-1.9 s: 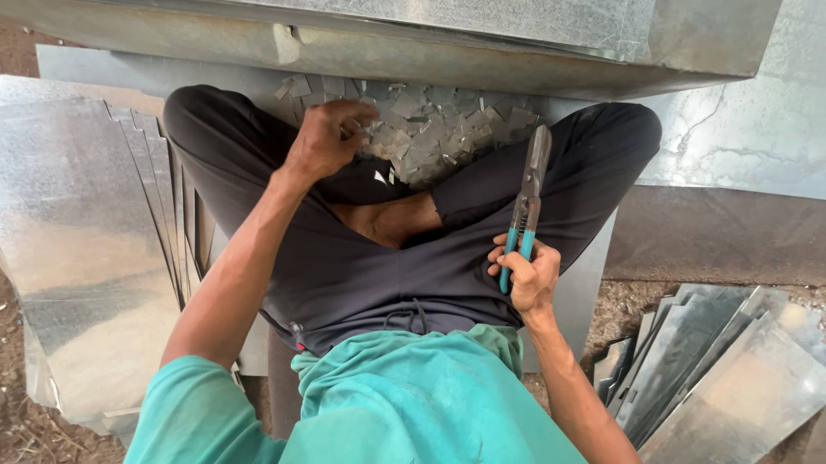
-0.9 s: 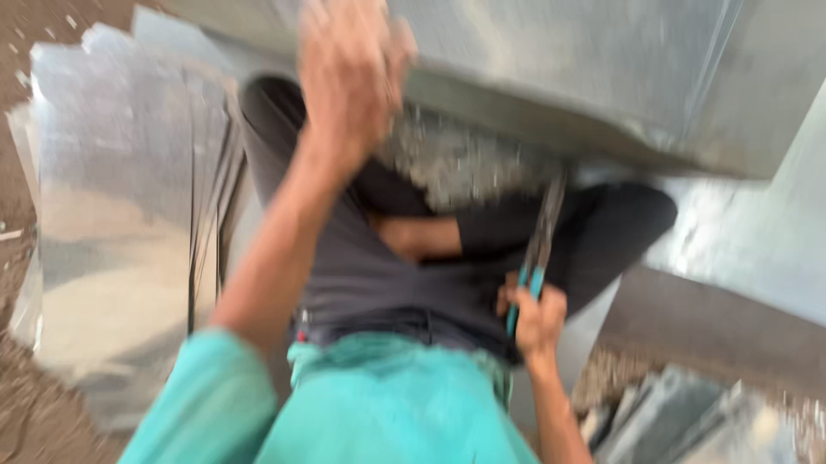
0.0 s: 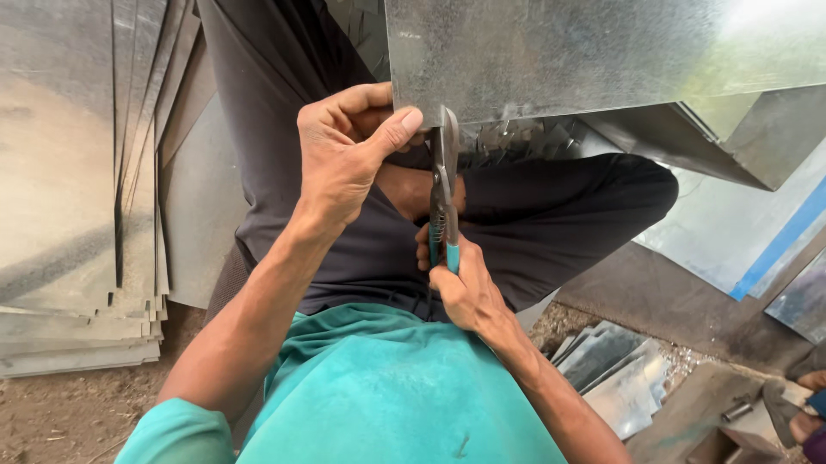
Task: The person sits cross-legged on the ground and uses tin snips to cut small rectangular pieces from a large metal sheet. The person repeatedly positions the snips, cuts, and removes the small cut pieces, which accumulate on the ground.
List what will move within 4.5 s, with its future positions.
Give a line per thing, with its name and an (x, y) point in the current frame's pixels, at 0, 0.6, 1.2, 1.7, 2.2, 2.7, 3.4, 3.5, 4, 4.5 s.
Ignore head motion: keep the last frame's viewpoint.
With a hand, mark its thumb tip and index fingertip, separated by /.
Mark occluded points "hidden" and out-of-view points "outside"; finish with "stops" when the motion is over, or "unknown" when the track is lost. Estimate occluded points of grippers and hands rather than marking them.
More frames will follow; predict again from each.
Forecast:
tin snips with teal handles: (445, 193) (448, 208) (516, 248) (513, 238) (507, 261) (532, 256) (532, 250) (533, 256) (488, 209) (503, 199)
galvanized metal sheet: (594, 52) (564, 80) (441, 109) (437, 114) (416, 74) (504, 117) (481, 133) (491, 138) (500, 62) (501, 62)
left hand: (416, 114)/(416, 88) (399, 27)/(376, 91) (518, 185)/(517, 171) (510, 185)/(507, 171) (553, 172)/(536, 172) (560, 178)/(555, 162) (561, 195)/(558, 188) (562, 188)/(558, 180) (440, 153)/(404, 77) (449, 158)/(417, 84)
right hand: (438, 276)/(421, 244) (452, 265)/(447, 256) (481, 312)/(479, 256) (480, 285)/(471, 276) (495, 301)/(492, 294) (496, 306)/(485, 273) (495, 298)/(483, 289) (492, 303)/(481, 290) (509, 283)/(477, 239) (540, 262)/(511, 237)

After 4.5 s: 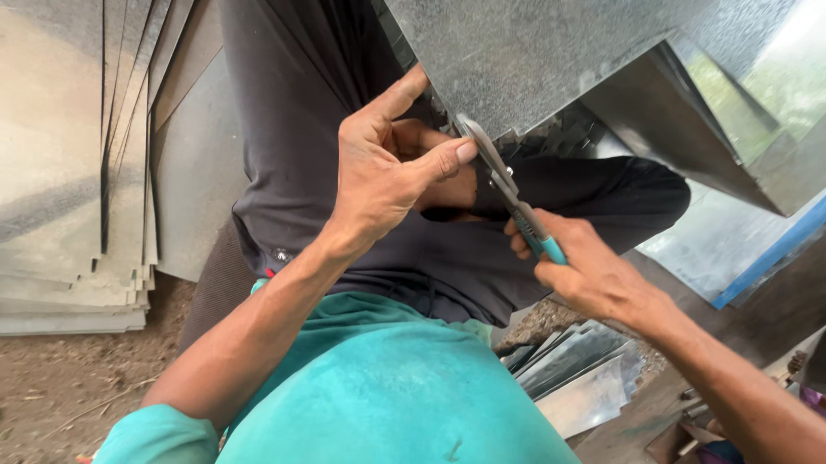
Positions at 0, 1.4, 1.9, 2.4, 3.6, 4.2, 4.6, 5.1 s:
tin snips with teal handles: (511, 196) (468, 230) (455, 215) (491, 253) (508, 165) (542, 271) (527, 260) (534, 246)
galvanized metal sheet: (529, 49) (613, 139) (622, 138) outside (635, 29) (575, 97) (627, 144) (623, 164)
left hand: (462, 151)/(435, 64) (452, 158)/(446, 133) (461, 143)/(440, 108) (645, 177)/(638, 156) (422, 125)/(371, 111) (545, 54)/(535, 88) (516, 186)/(516, 170) (508, 192)/(510, 181)
right hand: (543, 267)/(515, 236) (471, 311)/(454, 268) (470, 284)/(462, 276) (477, 297)/(474, 294) (559, 211)/(546, 202) (535, 325)/(530, 327) (524, 323)/(510, 294) (542, 304)/(531, 286)

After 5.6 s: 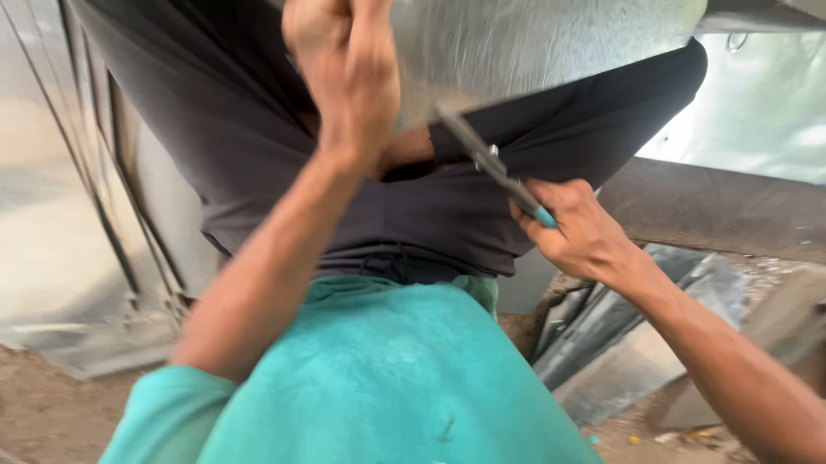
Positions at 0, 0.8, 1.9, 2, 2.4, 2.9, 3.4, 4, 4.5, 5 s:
tin snips with teal handles: (498, 171) (543, 196) (445, 164) (445, 162) (456, 186) (530, 207) (537, 183) (520, 181) (459, 131) (441, 125)
galvanized metal sheet: (529, 49) (420, 42) (470, 0) outside outside outside outside outside outside (68, 197)
left hand: outside/(367, 38) (545, 119)/(545, 106) (385, 122)/(350, 20) (381, 118)/(348, 12) (362, 94)/(343, 66) (578, 123)/(576, 119) (579, 116)/(577, 108) (499, 73)/(488, 63) outside outside
right hand: (533, 224)/(529, 222) (517, 262)/(506, 248) (464, 256)/(438, 204) (464, 246)/(449, 219) (471, 251)/(468, 244) (482, 263)/(477, 214) (495, 236)/(487, 226) (489, 240)/(483, 234) (448, 193)/(441, 181) (442, 195)/(436, 191)

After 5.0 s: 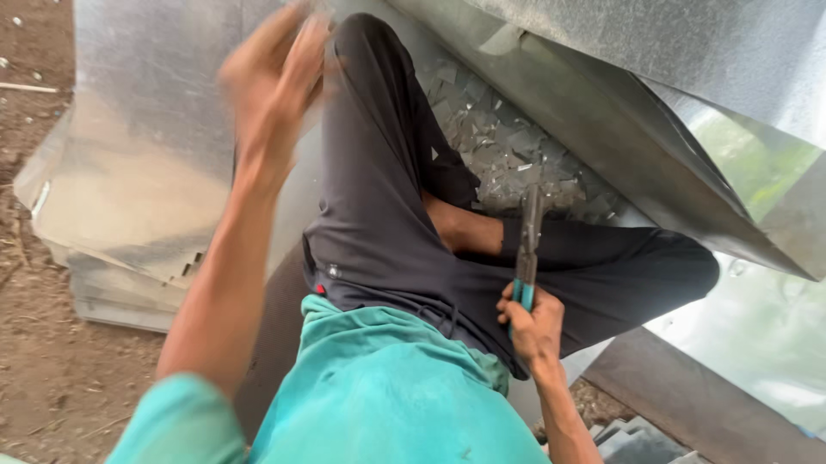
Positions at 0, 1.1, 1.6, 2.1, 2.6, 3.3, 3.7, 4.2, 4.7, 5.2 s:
tin snips with teal handles: (528, 251) (483, 241) (552, 312) (555, 294) (544, 311) (574, 312) (568, 304) (518, 321) (488, 264) (555, 315)
galvanized metal sheet: (684, 45) (543, 105) (517, 157) (533, 165) (532, 150) (581, 184) (543, 187) (552, 163) (544, 151) (551, 171)
left hand: (313, 48)/(305, 25) (441, 169)/(437, 166) (566, 236)/(564, 229) (574, 245)/(572, 222) (586, 231)/(567, 238) (590, 229)/(592, 229) (569, 255)/(573, 249) (526, 183)/(519, 186) (463, 213)/(457, 147) (538, 255)/(536, 242)
right hand: (510, 301)/(504, 297) (489, 298)/(481, 287) (516, 366)/(511, 315) (524, 350)/(520, 311) (542, 350)/(545, 336) (528, 358)/(522, 325) (525, 349)/(515, 336) (518, 372)/(508, 339) (508, 336)/(484, 295) (567, 370)/(563, 361)

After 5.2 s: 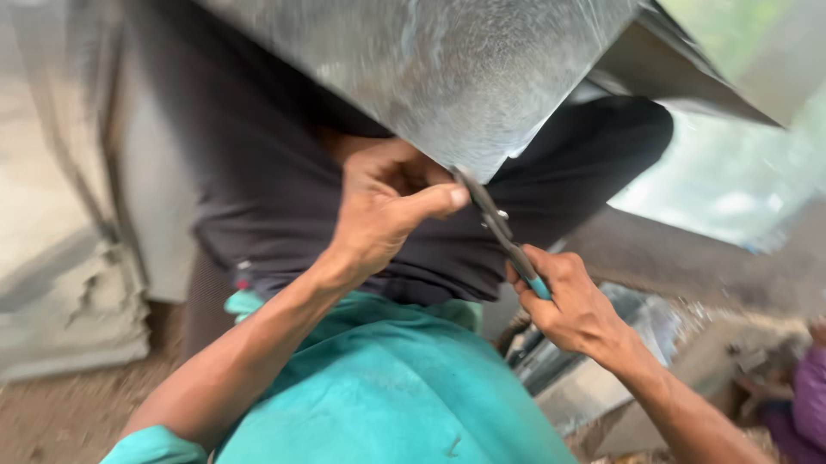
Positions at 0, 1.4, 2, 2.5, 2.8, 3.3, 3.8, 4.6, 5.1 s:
tin snips with teal handles: (501, 232) (448, 221) (477, 243) (463, 184) (466, 138) (483, 130) (520, 242) (475, 212) (474, 220)
galvanized metal sheet: (452, 64) (532, 104) outside outside outside outside (483, 40) (573, 132) (569, 136)
left hand: (461, 186)/(455, 168) (384, 171)/(339, 143) (512, 119)/(511, 105) (335, 39)/outside (342, 93)/(334, 67) (345, 116)/(309, 85) outside/(354, 37) (436, 153)/(436, 135) (435, 27)/(421, 51)
right hand: (522, 290)/(517, 280) (475, 293)/(471, 289) (476, 301)/(472, 299) (490, 250)/(476, 235) (522, 202)/(484, 171) (556, 156)/(543, 157) (519, 299)/(515, 295) (480, 285)/(465, 259) (496, 280)/(486, 268)

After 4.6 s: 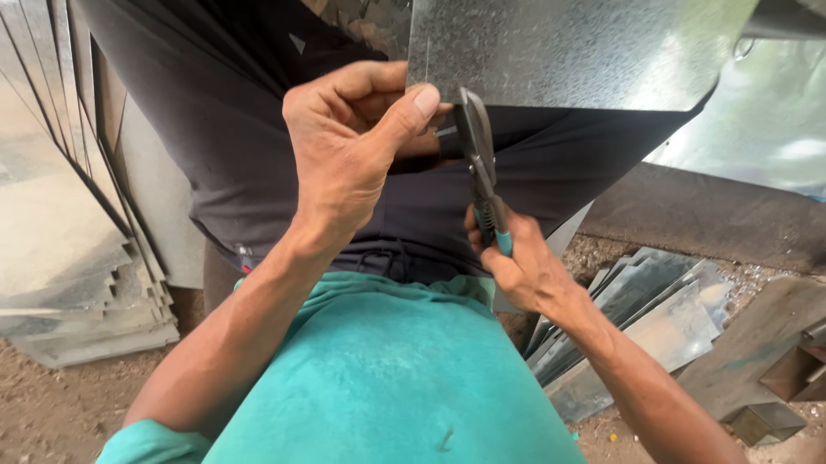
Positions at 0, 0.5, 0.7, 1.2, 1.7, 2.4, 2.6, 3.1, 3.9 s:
tin snips with teal handles: (481, 174) (482, 184) (540, 220) (529, 204) (493, 228) (480, 162) (482, 156) (547, 176) (527, 167)
galvanized metal sheet: (574, 52) (575, 64) (511, 14) (532, 33) outside outside outside outside outside
left hand: (420, 103)/(421, 84) outside (527, 90)/(520, 113) (551, 117)/(553, 104) (398, 38)/outside (416, 114)/outside (404, 114)/outside (481, 27)/(482, 45) (566, 92)/(560, 77)
right hand: (490, 254)/(474, 227) (509, 248)/(499, 236) (503, 285)/(501, 259) (495, 271)/(482, 258) (500, 298)/(475, 243) (505, 258)/(475, 208) (503, 235)/(498, 226) (495, 254)/(485, 233) (498, 225)/(507, 208)

